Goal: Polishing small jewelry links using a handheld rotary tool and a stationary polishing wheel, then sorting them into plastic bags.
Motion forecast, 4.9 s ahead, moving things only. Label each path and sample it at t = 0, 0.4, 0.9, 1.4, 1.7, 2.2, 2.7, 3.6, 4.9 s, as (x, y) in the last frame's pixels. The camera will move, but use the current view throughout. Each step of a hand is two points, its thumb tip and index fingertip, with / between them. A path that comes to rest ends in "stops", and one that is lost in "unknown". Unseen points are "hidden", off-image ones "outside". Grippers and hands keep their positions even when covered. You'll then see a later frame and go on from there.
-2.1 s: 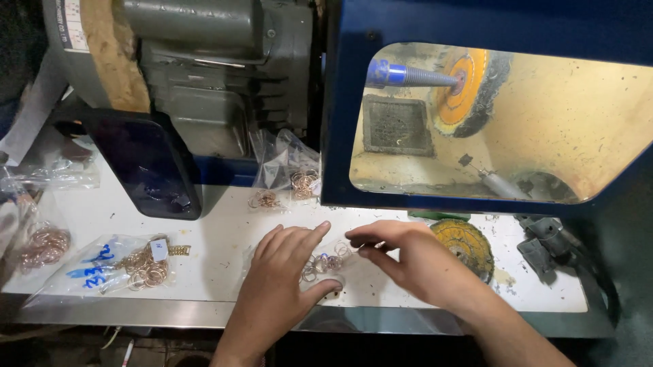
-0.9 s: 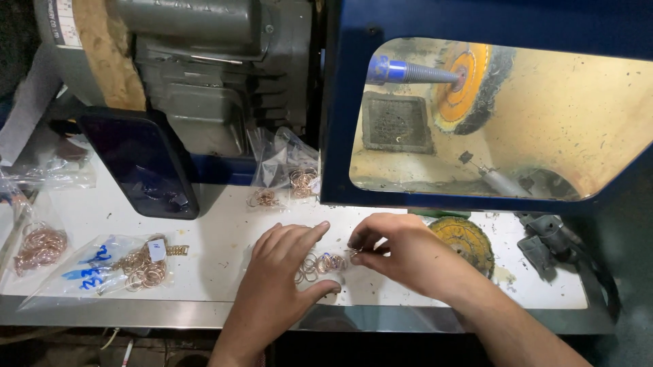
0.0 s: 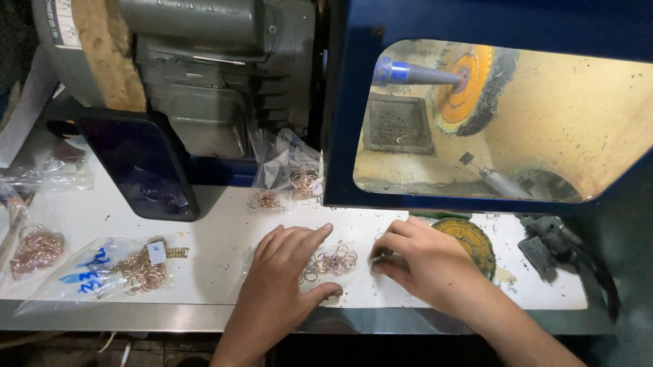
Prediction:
clear plastic bag of copper rings marked 33: (329, 262) (328, 263) (315, 252) (308, 257) (278, 275) (183, 253) stops
clear plastic bag with small blue writing: (36, 246) (36, 246) (36, 246) (36, 246) (36, 246) (36, 246) (18, 233) (446, 282) (487, 272)
pile of copper rings: (38, 252) (38, 252) (38, 252) (38, 252) (38, 252) (38, 252) (34, 240) (431, 298) (454, 284)
loose worn yellow buffing wheel: (462, 250) (462, 250) (462, 250) (462, 250) (462, 250) (462, 250) (462, 250) (462, 250) (407, 271)
left hand: (339, 290)/(331, 227) (340, 289)/(331, 227) (338, 281)/(326, 218) (331, 260)/(288, 198) (288, 269)/(273, 243) (21, 290)/outside (22, 251)/outside (441, 316)/(428, 261) (402, 313)/(402, 261)
right hand: (376, 267)/(378, 255) (362, 254)/(359, 244) (336, 261)/(337, 246) (333, 256)/(325, 243) (306, 271)/(292, 253) (369, 314)/(362, 305) (368, 315)/(365, 307) (472, 275)/(460, 276) (486, 292)/(497, 249)

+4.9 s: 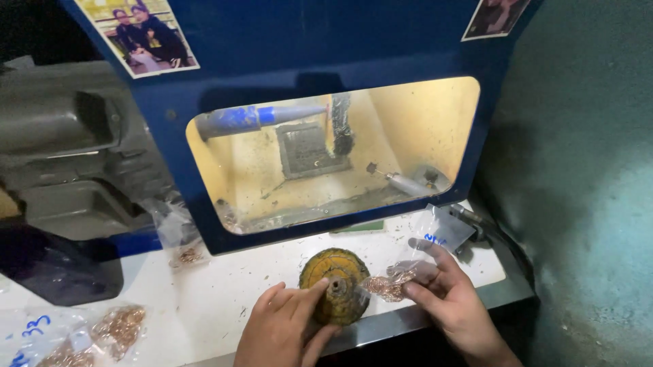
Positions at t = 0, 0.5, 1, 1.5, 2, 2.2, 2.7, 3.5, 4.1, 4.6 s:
clear plastic bag with small blue writing: (410, 267) (369, 273) (348, 284) (354, 284) (356, 280) (358, 274) (373, 261) (350, 266) (317, 288) (353, 296)
pile of copper rings: (388, 285) (353, 290) (326, 281) (337, 277) (337, 279) (342, 271) (380, 267) (388, 270) stops
left hand: (337, 328)/(327, 278) (342, 306)/(339, 292) (298, 306)/(309, 293) (327, 303)/(312, 262) (322, 293)/(314, 256) (327, 278)/(318, 250) (357, 261)/(355, 242) (315, 277)/(306, 250) (293, 315)/(249, 284) (334, 342)/(285, 281)
right hand: (409, 287)/(413, 243) (390, 272)/(379, 272) (404, 263)/(383, 263) (398, 275)/(398, 256) (405, 271)/(402, 258) (409, 267)/(407, 254) (401, 268)/(398, 252) (414, 261)/(407, 251) (439, 263)/(436, 252) (401, 291)/(414, 251)

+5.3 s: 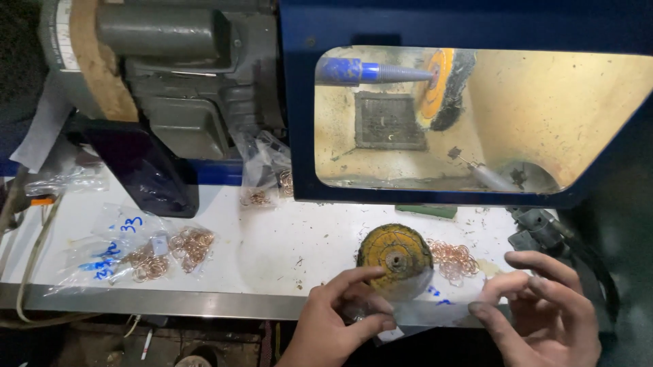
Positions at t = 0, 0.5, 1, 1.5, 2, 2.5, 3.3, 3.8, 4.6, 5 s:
clear plastic bag with small blue writing: (418, 304) (309, 267) (243, 181) (221, 190) stops
left hand: (393, 320)/(386, 270) (312, 278)/(308, 270) (239, 205)/(220, 210) (283, 258)/(272, 235) (358, 290)/(358, 271) (359, 289)/(359, 268) (397, 331)/(393, 298) (393, 319)/(405, 293) (390, 318)/(392, 273) (396, 309)/(389, 261)
right hand: (473, 307)/(532, 279) (461, 315)/(485, 285) (460, 283)/(468, 265) (466, 284)/(468, 273) (546, 271)/(546, 262) (522, 265)/(540, 255) (465, 300)/(477, 274) (492, 298)/(472, 278) (456, 271)/(460, 258) (458, 274)/(457, 268)

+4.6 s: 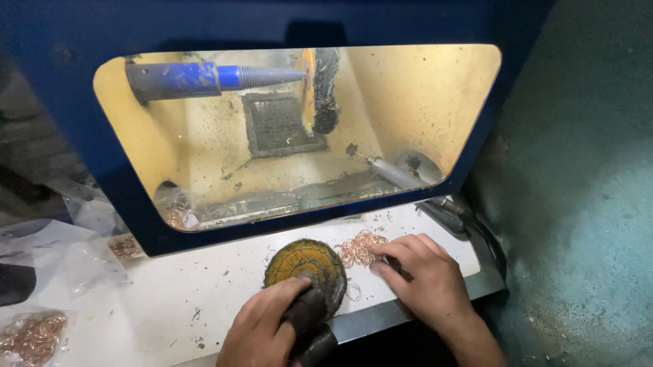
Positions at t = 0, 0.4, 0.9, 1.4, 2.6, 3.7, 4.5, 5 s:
small bunch of copper rings: hidden hidden (335, 289) (329, 269) (335, 298) (322, 310) stops
left hand: (315, 341)/(309, 292) (315, 336)/(301, 283) (311, 338)/(293, 279) (310, 364)/(285, 301) (319, 318)/(318, 289) (327, 321)/(317, 294) (331, 323)/(317, 291) (322, 320)/(316, 296)
right hand: (373, 268)/(375, 254) (373, 275)/(371, 269) (343, 292)/(343, 273) (337, 282)/(341, 267) (337, 307)/(349, 280) (358, 287)/(357, 281) (354, 302)/(355, 286) (349, 319)/(355, 307)

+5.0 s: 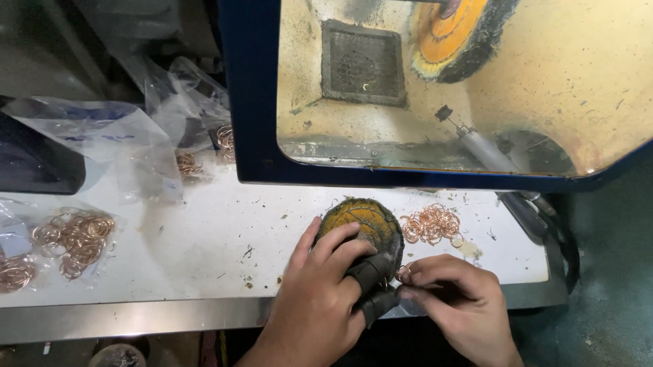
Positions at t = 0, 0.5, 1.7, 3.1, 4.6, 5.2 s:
grey handheld rotary tool: (490, 154) (490, 154) (490, 154) (490, 154) (489, 151) (503, 239)
left hand: (384, 292)/(382, 266) (381, 291)/(379, 263) (375, 291)/(382, 266) (393, 292)/(387, 262) (395, 294)/(383, 264) (401, 292)/(388, 265)
right hand: (403, 296)/(415, 285) (398, 299)/(403, 295) (393, 285)/(419, 257) (404, 278)/(413, 261) (478, 163)/(488, 133) (488, 247)/(505, 221)

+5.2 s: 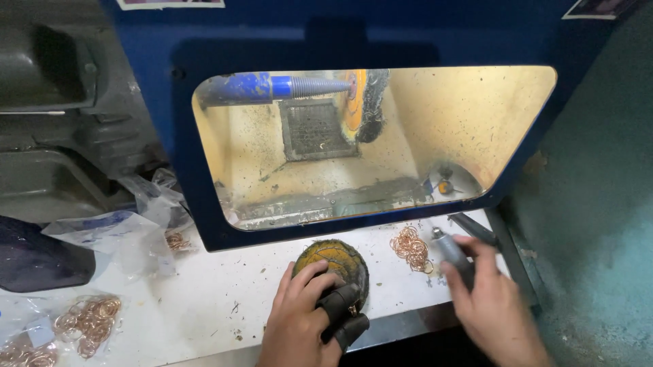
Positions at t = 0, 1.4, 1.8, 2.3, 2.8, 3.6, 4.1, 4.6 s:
grey handheld rotary tool: (454, 257) (408, 298) (399, 298) stops
left hand: (366, 321)/(355, 299) (348, 316)/(348, 305) (359, 312)/(357, 292) stops
right hand: (442, 266)/(456, 240) (393, 310)/(402, 284) (380, 310)/(389, 284) stops

